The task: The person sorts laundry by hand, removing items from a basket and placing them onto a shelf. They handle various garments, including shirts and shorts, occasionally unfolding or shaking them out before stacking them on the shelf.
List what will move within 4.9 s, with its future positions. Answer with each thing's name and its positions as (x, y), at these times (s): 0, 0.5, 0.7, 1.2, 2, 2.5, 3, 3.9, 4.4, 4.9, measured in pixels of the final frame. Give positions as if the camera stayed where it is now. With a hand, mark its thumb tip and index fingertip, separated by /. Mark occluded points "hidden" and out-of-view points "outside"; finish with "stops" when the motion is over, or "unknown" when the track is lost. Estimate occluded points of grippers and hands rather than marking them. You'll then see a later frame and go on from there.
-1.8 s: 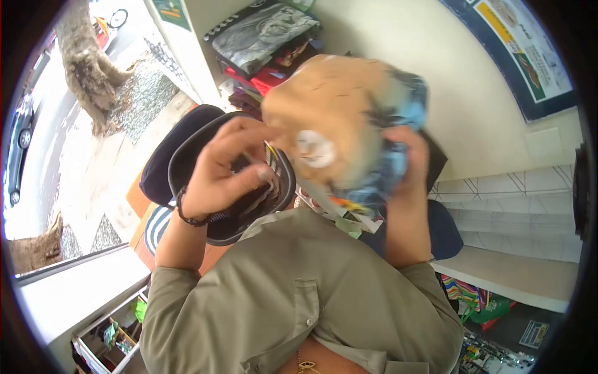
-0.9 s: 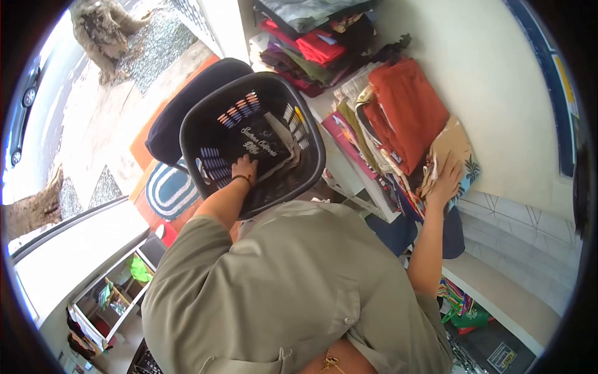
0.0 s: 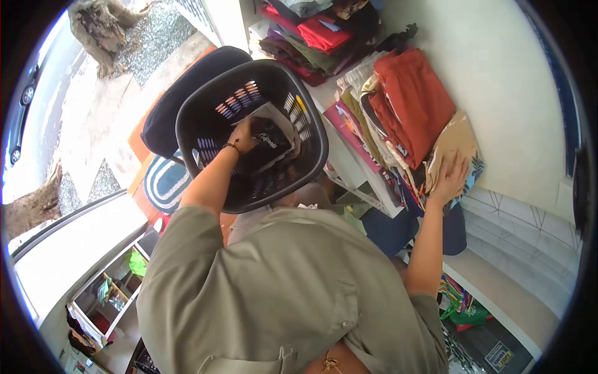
black graphic T-shirt: (267, 140) (274, 157) (342, 146) (493, 101) (413, 111) stops
light beige shorts: (280, 122) (280, 122) (280, 122) (280, 122) (265, 139) (269, 139) (266, 141) (508, 166) (457, 162) (457, 162)
left hand: (260, 140)/(256, 128) (252, 164)/(253, 147) (335, 136)/(333, 99) (433, 72)/(451, 72) (246, 143)/(239, 130) (254, 131)/(246, 110) (253, 139)/(248, 133) (523, 146)/(509, 93) (444, 118)/(449, 88) (424, 121)/(429, 98)
right hand: (445, 159)/(460, 151) (430, 159)/(462, 150) (398, 204)/(432, 128) (483, 166)/(489, 164) (413, 99)/(366, 87) (447, 361)/(362, 329) (484, 245)/(405, 176) (522, 177)/(515, 162) (514, 162)/(537, 172) (447, 155)/(466, 150)

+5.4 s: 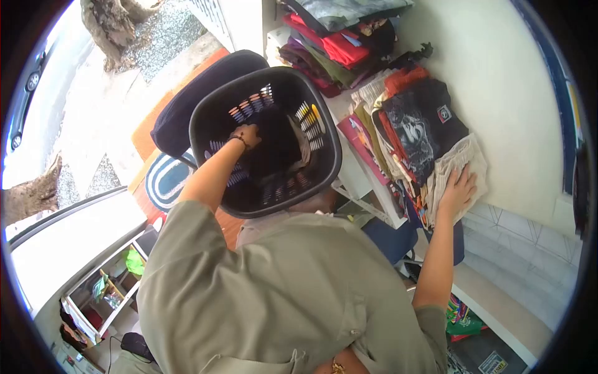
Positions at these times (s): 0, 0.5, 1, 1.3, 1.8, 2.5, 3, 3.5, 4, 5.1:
plain black shorts: (271, 145) (274, 145) (269, 147) (291, 152) (520, 149) (462, 144) (429, 120) (430, 125) stops
slate gray shorts: hidden hidden hidden hidden (338, 183) (338, 183) hidden hidden hidden (266, 149)
left hand: (260, 139)/(254, 129) (259, 125)/(258, 119) (266, 152)/(268, 144) (288, 135)/(295, 118) unknown
right hand: (454, 169)/(469, 164) (455, 168)/(469, 163) (452, 166)/(468, 161) (429, 161)/(463, 135) unknown

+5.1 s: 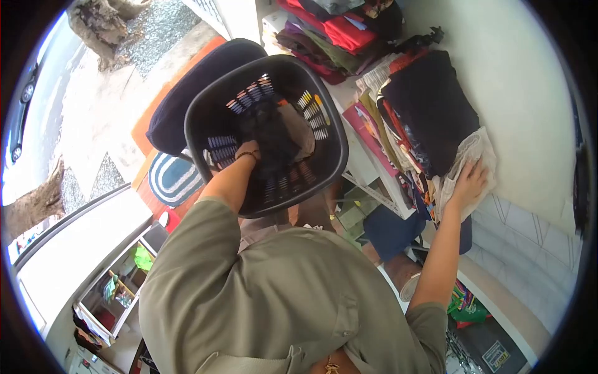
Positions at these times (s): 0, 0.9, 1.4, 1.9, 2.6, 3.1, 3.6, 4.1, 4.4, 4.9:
slate gray shorts: (268, 138) (394, 360) outside hidden hidden (556, 258) (488, 240) (490, 172) (476, 165) (533, 116)
left hand: (256, 150)/(251, 144) outside/(412, 365) unknown

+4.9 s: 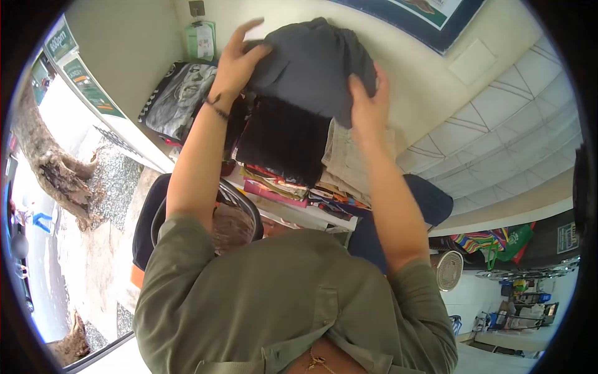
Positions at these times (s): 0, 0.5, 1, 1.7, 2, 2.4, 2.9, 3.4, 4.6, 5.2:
slate gray shorts: (313, 70) (284, 137) stops
khaki shorts: (229, 227) (229, 227) (230, 229) (232, 232) (233, 233) (214, 233) (231, 145) (380, 138) (369, 111) (362, 149)
left hand: (270, 50)/(263, 27) (298, 106)/(290, 72) (324, 147)/(323, 120) (213, 231)/(204, 227) (217, 236)/(210, 235) (208, 227)/(203, 213) (149, 70)/(96, 6) (317, 152)/(343, 111) (322, 155)/(326, 149) (328, 124)/(314, 98)
right hand: (352, 78)/(372, 68) (341, 110)/(373, 83) (342, 148)/(361, 134) (354, 148)/(365, 134) (357, 150)/(365, 136) (343, 141)/(365, 126) (240, 20)/(243, 14) (472, 161)/(424, 136) (404, 107)/(393, 99) (369, 108)/(398, 89)

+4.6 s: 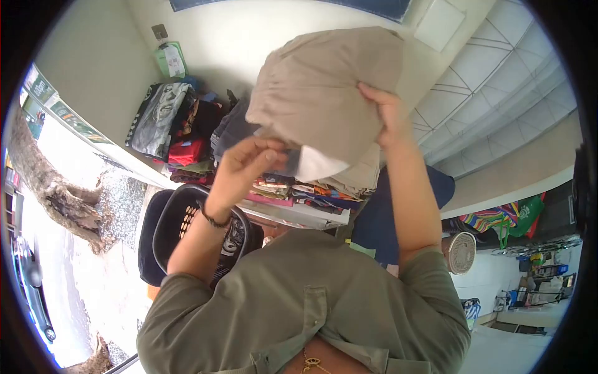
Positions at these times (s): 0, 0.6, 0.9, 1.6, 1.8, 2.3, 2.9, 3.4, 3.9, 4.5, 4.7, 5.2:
khaki shorts: (327, 98) (339, 139) stops
gray T-shirt with orange print: (232, 238) (232, 238) (232, 238) (232, 238) (220, 230) (220, 227) (177, 262) (133, 215) (294, 156) (296, 145) (307, 147) (323, 135)
dark shorts with blue stripes: hidden hidden hidden hidden hidden (235, 224) (194, 240) (168, 146) (335, 110) (337, 114) (340, 111) (406, 104)
left hand: (273, 153)/(280, 146) (294, 120)/(278, 96) (291, 141)/(277, 117) (235, 234)/(235, 228) (242, 235)/(239, 220) (233, 237)/(226, 233) (172, 259)/(164, 239) (113, 210)/(84, 159) (272, 141)/(276, 116) (282, 116)/(287, 119) (268, 114)/(280, 120) (309, 115)/(309, 114)
right hand: (360, 86)/(350, 81) (331, 95)/(361, 69) (314, 145)/(332, 121) (332, 136)/(348, 118) (337, 136)/(351, 117) (335, 136)/(349, 119) (320, 133)/(334, 116) (253, 148)/(251, 131) (382, 126)/(379, 118) (316, 153)/(322, 125) (332, 127)/(335, 127) (458, 82)/(434, 82)

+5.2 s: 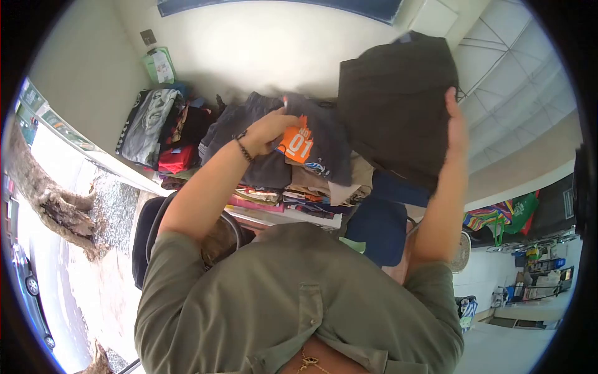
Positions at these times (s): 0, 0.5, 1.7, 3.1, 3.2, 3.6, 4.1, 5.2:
gray T-shirt with orange print: (313, 140) (339, 143) (345, 130) stops
dark shorts with blue stripes: (397, 108) (453, 120) (250, 138) stops
olive brown garment: (217, 243) (217, 243) (217, 243) (207, 235) (190, 234) (154, 219) (248, 126) (232, 134)
left hand: (299, 121)/(298, 119) (305, 133)/(290, 110) (180, 191)/(188, 183) (199, 237)/(201, 236) (191, 238)/(192, 237) (136, 202)/(124, 178) (226, 120)/(212, 112) (214, 251)/(211, 249)
right hand: (452, 85)/(426, 84) (500, 93)/(468, 87) (242, 136)/(253, 107) (246, 134)/(250, 108) (245, 132)/(250, 108) (224, 135)/(229, 104) (269, 143)/(283, 108) (227, 158)/(229, 129)

